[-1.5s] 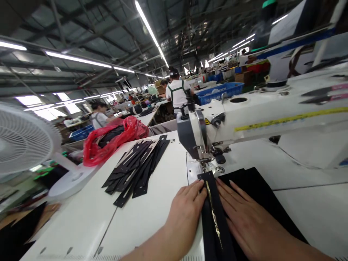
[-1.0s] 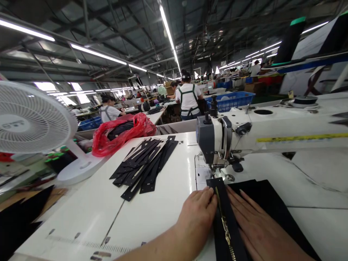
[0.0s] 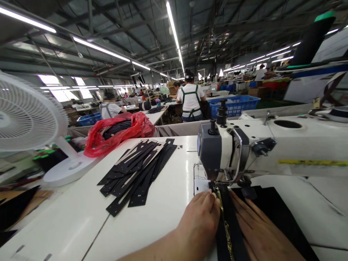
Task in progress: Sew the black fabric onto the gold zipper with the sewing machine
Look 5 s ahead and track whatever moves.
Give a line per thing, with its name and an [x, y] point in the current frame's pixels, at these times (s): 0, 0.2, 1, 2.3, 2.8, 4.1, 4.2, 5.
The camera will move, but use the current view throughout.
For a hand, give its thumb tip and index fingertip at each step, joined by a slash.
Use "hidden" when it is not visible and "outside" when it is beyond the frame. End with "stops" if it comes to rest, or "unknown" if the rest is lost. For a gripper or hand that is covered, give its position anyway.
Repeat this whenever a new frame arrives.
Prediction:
black fabric piece with gold zipper: [233, 225] [233, 227] [237, 238] [235, 218] [231, 211] [234, 217] [233, 215] [233, 206]
left hand: [221, 208]/[223, 204] [220, 208]/[222, 207] [219, 210]/[223, 205] [217, 209]/[222, 206] [214, 210]/[219, 203] [223, 224]/[229, 216] [224, 224]/[228, 218] [221, 212]/[223, 210]
right hand: [243, 230]/[223, 203] [243, 232]/[224, 202] [243, 230]/[221, 203] [240, 218]/[221, 197] [227, 208]/[219, 194] [239, 215]/[223, 203] [240, 215]/[224, 205] [237, 203]/[222, 196]

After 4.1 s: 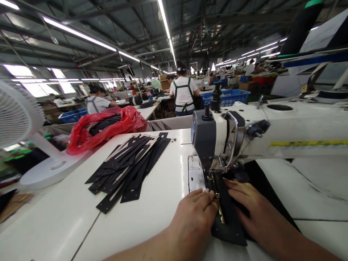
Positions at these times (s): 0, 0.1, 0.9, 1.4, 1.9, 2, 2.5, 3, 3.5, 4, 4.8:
black fabric piece with gold zipper: [227, 202] [226, 200] [226, 192] [225, 190] [225, 190] [225, 189] [227, 190] [226, 187] [227, 187] [225, 183] [222, 178]
left hand: [217, 209]/[222, 202] [218, 209]/[221, 203] [215, 199]/[217, 197] [213, 197]/[216, 193] [209, 199]/[217, 192] [208, 203]/[218, 198] [214, 214]/[221, 207] [213, 209]/[219, 202] [216, 214]/[219, 209] [215, 205]/[215, 206] [210, 191]/[210, 193]
right hand: [232, 200]/[217, 190] [232, 200]/[218, 192] [230, 189]/[216, 184] [221, 181]/[221, 184] [226, 179]/[223, 180] [230, 196]/[220, 189] [241, 215]/[222, 206] [240, 208]/[222, 201] [237, 218]/[226, 219] [235, 211]/[224, 211] [228, 194]/[218, 193]

